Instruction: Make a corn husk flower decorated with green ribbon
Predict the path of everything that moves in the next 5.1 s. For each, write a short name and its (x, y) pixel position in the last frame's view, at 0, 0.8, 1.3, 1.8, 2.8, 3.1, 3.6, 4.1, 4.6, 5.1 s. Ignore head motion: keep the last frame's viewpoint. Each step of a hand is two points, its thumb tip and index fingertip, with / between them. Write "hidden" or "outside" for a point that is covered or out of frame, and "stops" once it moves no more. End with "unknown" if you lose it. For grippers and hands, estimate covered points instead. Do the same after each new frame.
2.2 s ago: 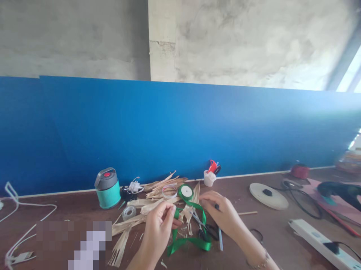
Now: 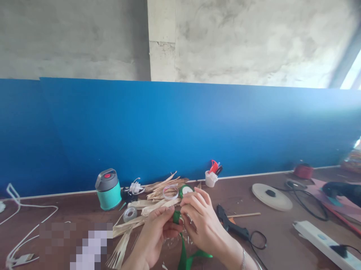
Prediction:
corn husk flower: (179, 218) (178, 218) (179, 218) (179, 218) (180, 219) (181, 217) (177, 213) (175, 213) stops
green satin ribbon: (185, 256) (183, 257) (184, 256) (184, 256) (184, 255) (184, 253) (179, 251) (177, 252) stops
left hand: (177, 206)/(176, 214) (177, 206)/(176, 214) (173, 209)/(176, 211) (178, 205)/(177, 215) (178, 204)/(177, 219) (178, 207)/(176, 216) (174, 205)/(173, 213) (171, 205)/(170, 212) (174, 201)/(173, 213) (170, 201)/(166, 219)
right hand: (188, 212)/(182, 218) (187, 214)/(178, 216) (187, 215)/(178, 216) (186, 214)/(179, 216) (187, 217)/(184, 222) (183, 211)/(182, 217) (181, 211)/(180, 218) (180, 209)/(177, 215) (179, 207)/(177, 216) (178, 206)/(174, 214)

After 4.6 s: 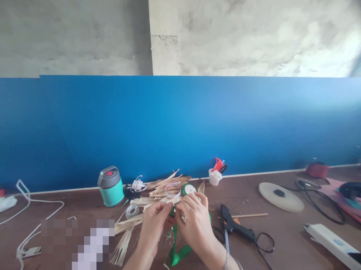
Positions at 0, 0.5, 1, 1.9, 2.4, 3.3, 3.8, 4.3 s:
corn husk flower: (175, 212) (173, 212) (175, 211) (179, 214) (184, 220) (179, 212) (177, 211) (176, 214)
green satin ribbon: (176, 253) (177, 253) (180, 251) (184, 240) (187, 242) (186, 249) (188, 250) (182, 250)
left hand: (175, 201)/(174, 212) (172, 200)/(167, 218) (174, 201)/(174, 212) (175, 206)/(175, 215) (178, 213)/(179, 222) (178, 208)/(173, 215) (179, 209)/(174, 215) (173, 204)/(172, 208)
right hand: (181, 207)/(178, 215) (180, 206)/(176, 213) (182, 205)/(177, 212) (185, 210)/(177, 205) (182, 213)/(183, 217) (184, 206)/(181, 213) (184, 204)/(180, 212) (183, 208)/(175, 213)

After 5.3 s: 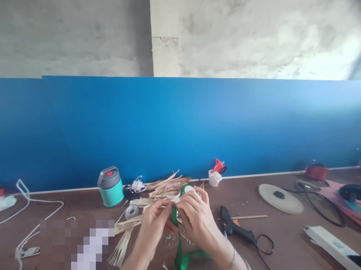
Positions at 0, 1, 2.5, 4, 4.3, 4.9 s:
corn husk flower: (177, 215) (173, 194) (181, 199) (182, 205) (171, 201) (175, 202)
green satin ribbon: (180, 254) (181, 239) (184, 238) (194, 242) (205, 237) (202, 248)
black-handled scissors: hidden hidden hidden hidden (213, 235) (206, 225)
left hand: (174, 202)/(174, 203) (167, 199)/(167, 203) (174, 202)/(175, 209) (178, 211)/(180, 214) (170, 205)/(166, 206) (175, 209)/(173, 209)
right hand: (184, 207)/(178, 213) (190, 203)/(186, 209) (177, 201)/(176, 204) (181, 219)/(180, 218) (186, 212)/(190, 221) (216, 234)/(208, 227)

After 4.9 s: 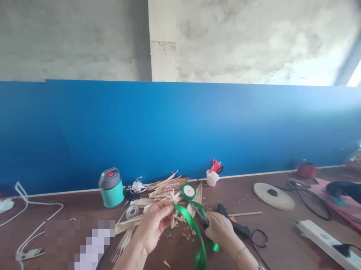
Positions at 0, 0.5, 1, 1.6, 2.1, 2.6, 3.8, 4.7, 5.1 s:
corn husk flower: (175, 200) (172, 213) (161, 223) (183, 228) (173, 217) (172, 216) (172, 219) (172, 218) (168, 218)
green satin ribbon: (201, 241) (199, 252) (196, 254) (207, 263) (200, 262) (196, 247) (193, 245) (193, 245) (183, 255)
black-handled scissors: (205, 223) (216, 221) (212, 220) (207, 219) (211, 232) (194, 265) (190, 262) (190, 259) (208, 261)
left hand: (175, 206)/(173, 207) (174, 219)/(169, 218) (166, 233)/(162, 232) (190, 244)/(186, 239) (178, 225)/(178, 225) (172, 225)/(169, 225) (178, 233)/(174, 233) (179, 234)/(175, 236) (169, 225)/(165, 228)
right hand: (214, 231)/(207, 225) (218, 227)/(219, 228) unknown

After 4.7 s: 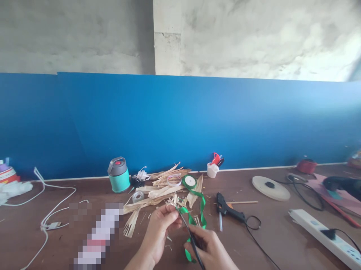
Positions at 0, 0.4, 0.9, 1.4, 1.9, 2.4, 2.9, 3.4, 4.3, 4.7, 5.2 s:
corn husk flower: (175, 201) (171, 201) (177, 203) (183, 213) (181, 211) (174, 211) (171, 214) (177, 220) stops
green satin ribbon: (193, 223) (184, 230) (187, 205) (190, 205) (187, 205) (188, 208) (187, 207) (188, 210) stops
black-handled scissors: (190, 235) (205, 236) (202, 210) (199, 206) (196, 205) (198, 212) (189, 226) (187, 232) (182, 226) stops
left hand: (181, 213)/(177, 216) (172, 207)/(168, 209) (178, 219)/(178, 221) (187, 219)/(184, 226) (186, 216)/(182, 223) (172, 206)/(169, 212) (170, 209)/(168, 210) (175, 214)/(171, 218) stops
right hand: (185, 246)/(183, 243) (207, 252)/(197, 245) (189, 215)/(193, 205) (186, 211)/(192, 202) (184, 211)/(188, 202) (194, 229)/(191, 218) (188, 243)/(183, 229) (182, 244)/(178, 234) (183, 234)/(179, 234) (184, 235)/(177, 233) (186, 238)/(176, 232)

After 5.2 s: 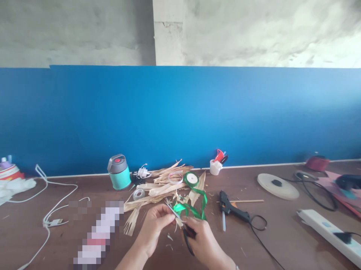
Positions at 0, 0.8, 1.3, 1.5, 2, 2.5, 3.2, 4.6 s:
corn husk flower: (178, 221) (178, 222) (178, 223) (177, 223) (178, 224) (177, 224) (173, 222) (177, 185)
green satin ribbon: (191, 208) (191, 209) (191, 208) (191, 208) (191, 209) (191, 209) (198, 210) (198, 210)
black-handled scissors: (183, 224) (183, 225) (183, 224) (183, 224) (183, 224) (185, 220) (207, 215) (207, 221)
left hand: (177, 215)/(173, 219) (178, 216)/(173, 219) (177, 216)/(172, 219) (176, 217)/(175, 217) (177, 219)/(174, 219) (177, 217)/(172, 219) (175, 216)/(173, 208) (179, 189)/(177, 192)
right hand: (187, 237)/(177, 231) (192, 237)/(180, 224) (193, 236)/(181, 227) (192, 237)/(182, 229) (191, 235)/(184, 232) (191, 230)/(181, 221) (212, 218)/(208, 219) (181, 201)/(176, 203)

